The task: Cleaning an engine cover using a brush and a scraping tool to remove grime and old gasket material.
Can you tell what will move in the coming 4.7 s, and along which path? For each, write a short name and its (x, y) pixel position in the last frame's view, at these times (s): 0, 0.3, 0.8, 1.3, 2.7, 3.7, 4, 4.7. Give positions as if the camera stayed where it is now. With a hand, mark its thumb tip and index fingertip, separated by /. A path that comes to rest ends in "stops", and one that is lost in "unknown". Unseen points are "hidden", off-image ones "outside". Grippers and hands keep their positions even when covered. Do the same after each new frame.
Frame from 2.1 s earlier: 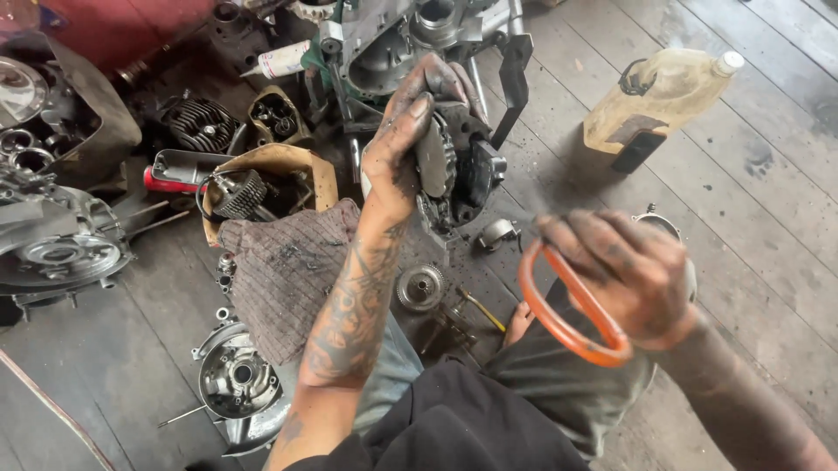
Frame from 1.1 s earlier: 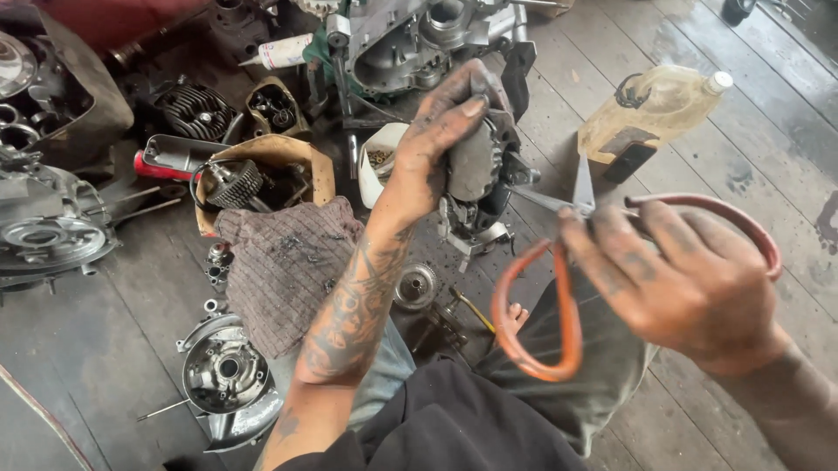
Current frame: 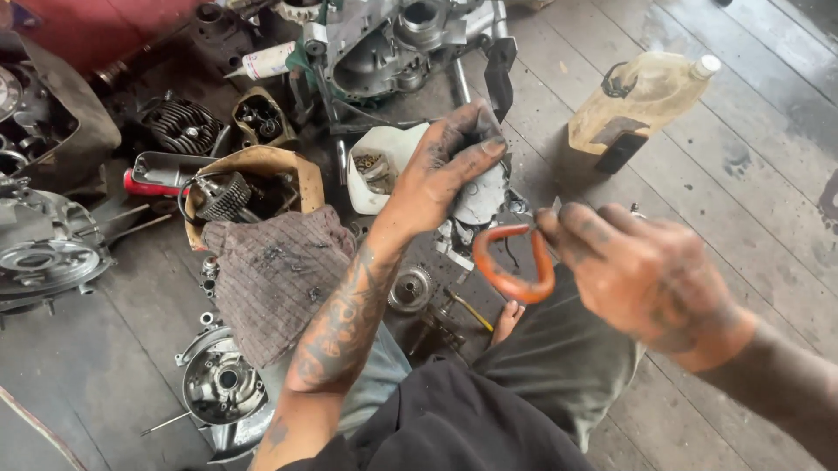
greasy metal engine cover: (479, 199) (467, 181) (402, 128) (387, 120) (439, 165) (450, 177) (451, 172) (434, 171)
orange-handled scissors: (550, 242) (592, 237) (602, 173) (552, 176) (479, 209) (512, 223) (499, 229) (536, 259)
left hand: (496, 151)/(493, 154) (451, 127)/(460, 98) (370, 103)/(391, 96) (354, 93)/(370, 80) (426, 145)/(425, 133) (450, 149)/(450, 138) (443, 147)/(450, 133) (420, 133)/(436, 122)
right hand: (563, 240)/(546, 218) (586, 264)/(559, 242) (583, 183)/(584, 166) (516, 176)/(521, 161) (480, 207)/(469, 194) (483, 218)/(472, 218) (468, 251)/(482, 216) (526, 250)/(512, 226)

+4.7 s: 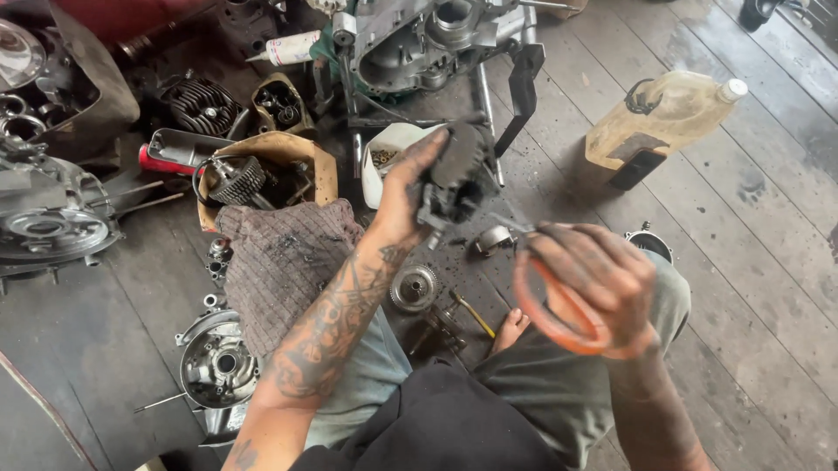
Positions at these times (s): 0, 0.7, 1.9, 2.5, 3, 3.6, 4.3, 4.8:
greasy metal engine cover: (458, 175) (432, 170) (464, 197) (482, 228) (453, 210) (202, 258) (260, 241) (259, 242)
orange-handled scissors: (557, 275) (580, 278) (627, 291) (624, 266) (672, 248) (449, 281) (408, 266) (505, 258)
left hand: (449, 136)/(465, 126) (398, 145)/(446, 117) (441, 182)/(464, 126) (470, 212)/(488, 202) (446, 198)/(465, 156) (146, 268)/(164, 213) (215, 251)/(226, 208) (205, 251)/(215, 210)
right hand: (547, 265)/(534, 239) (558, 287)/(570, 263) (592, 287)/(608, 274) (597, 250)/(586, 249) (626, 239)/(643, 230) (433, 287)/(429, 276) (393, 266)/(387, 271) (477, 264)/(477, 261)

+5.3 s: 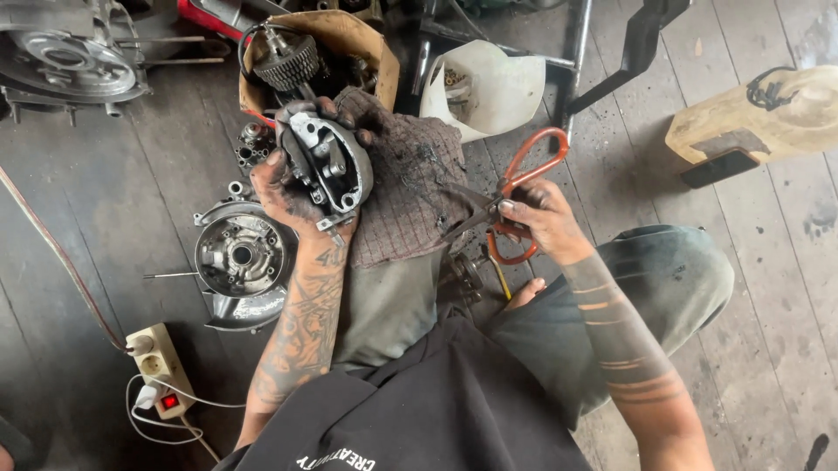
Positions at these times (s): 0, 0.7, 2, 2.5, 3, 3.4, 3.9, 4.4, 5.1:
greasy metal engine cover: (326, 164) (316, 163) (304, 160) (322, 157) (321, 157) (322, 155) (329, 151) (321, 154) (365, 154)
orange-handled scissors: (511, 205) (524, 210) (505, 152) (517, 143) (549, 178) (589, 169) (486, 199) (568, 204) (583, 227)
left hand: (267, 156)/(285, 108) (262, 146)/(277, 104) (240, 135)/(245, 97) (254, 130)/(259, 93) (248, 128)/(247, 96) (248, 124)/(247, 98) (269, 110)/(267, 89) (256, 110)/(253, 96) (301, 141)/(306, 120)
right hand: (503, 199)/(506, 204) (511, 213)/(514, 205) (501, 144)/(495, 157) (496, 125)/(490, 127) (519, 178)/(521, 175) (561, 190)/(560, 175) (478, 194)/(479, 192) (564, 209)/(565, 196) (600, 217)/(578, 192)

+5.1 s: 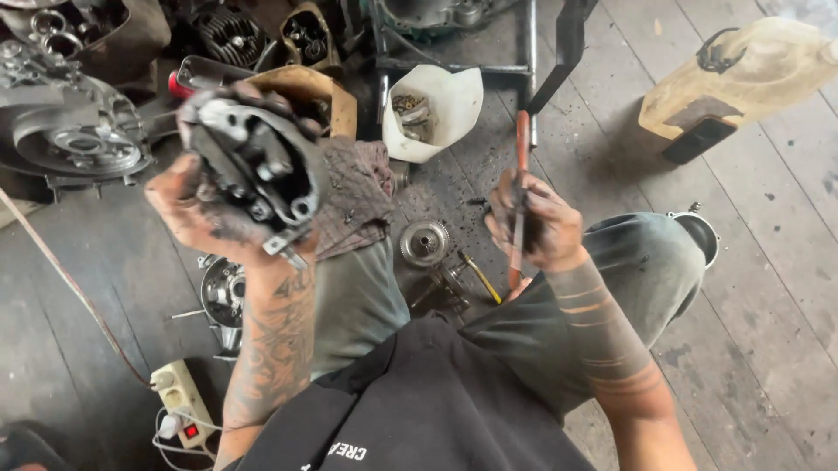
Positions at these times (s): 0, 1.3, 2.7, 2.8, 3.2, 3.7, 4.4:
greasy metal engine cover: (255, 167) (247, 196) (491, 183) (496, 185) (496, 190) (502, 199) (471, 172)
orange-handled scissors: (519, 209) (411, 184) (658, 246) (657, 241) (638, 206) (627, 209) (663, 129)
left hand: (201, 165)/(192, 147) (197, 184)/(205, 146) (459, 139)/(492, 132) (463, 140)/(488, 132) (460, 145)/(494, 139) (468, 149)/(506, 150) (439, 129)/(466, 133)
right hand: (531, 197)/(508, 179) (404, 171)/(414, 183) (636, 249)/(636, 236) (633, 238)/(631, 229) (607, 198)/(613, 191) (599, 208)/(597, 201) (641, 158)/(647, 140)

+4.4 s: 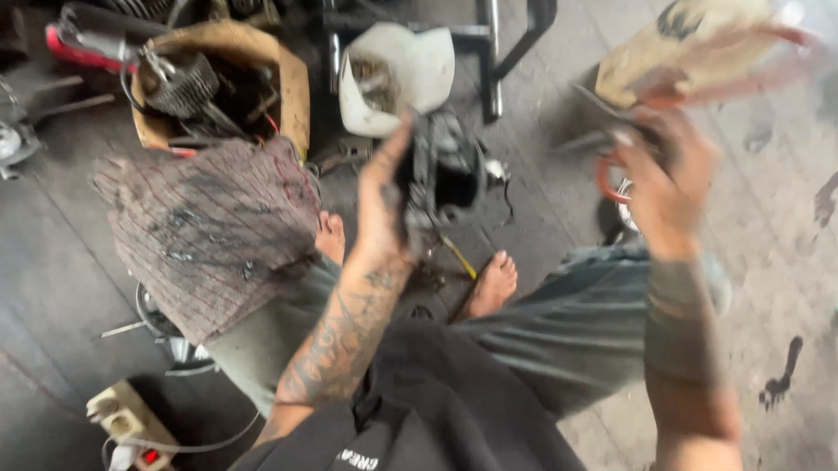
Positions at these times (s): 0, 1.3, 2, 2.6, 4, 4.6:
greasy metal engine cover: (443, 173) (420, 142) (438, 152) (441, 160) (441, 162) (429, 154)
orange-handled scissors: (648, 120) (507, 224) stops
yellow wire brush: (460, 258) hidden (516, 198) (502, 187) (491, 171) (566, 127)
left hand: (403, 124)/(434, 126) (384, 167)/(424, 77) (455, 190)/(454, 95) (462, 178)/(453, 116) (446, 141)/(452, 121) (430, 136)/(430, 111)
right hand: (617, 146)/(623, 126) (456, 255)/(460, 254) (578, 204)/(562, 193) (514, 186)/(498, 180) (492, 180)/(503, 178) (572, 120)/(594, 128)

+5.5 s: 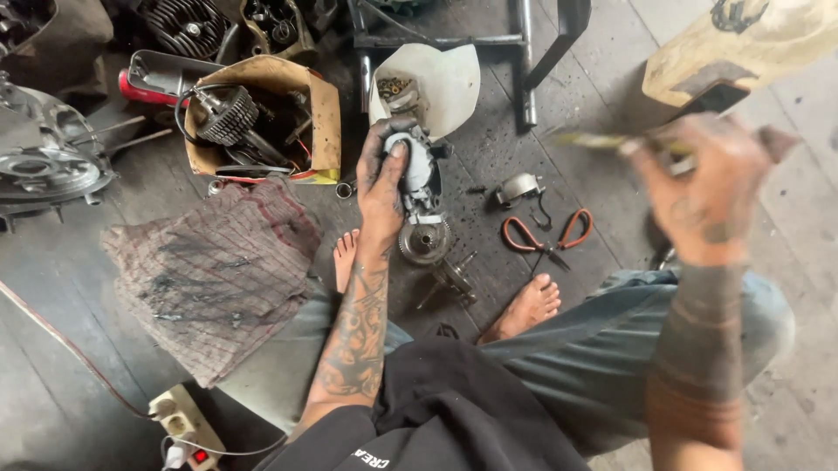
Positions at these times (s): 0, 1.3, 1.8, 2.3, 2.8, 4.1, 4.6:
greasy metal engine cover: (418, 170) (448, 177) (445, 180) (439, 181) (448, 188) (435, 189) (435, 196)
yellow wire brush: (609, 141) (525, 176) (517, 185) (604, 115) (569, 152) (521, 182) (513, 196)
left hand: (408, 149)/(413, 124) (426, 144)/(439, 123) (421, 148)/(434, 129) (416, 152)/(429, 134) (425, 156)/(438, 143) (425, 146)/(421, 140) (416, 154)/(423, 138)
right hand: (616, 142)/(643, 141) (527, 177)/(546, 168) (529, 174)/(563, 179) (594, 127)/(634, 141) (565, 156)/(593, 158) (558, 164)/(579, 167) (547, 179)/(582, 183)

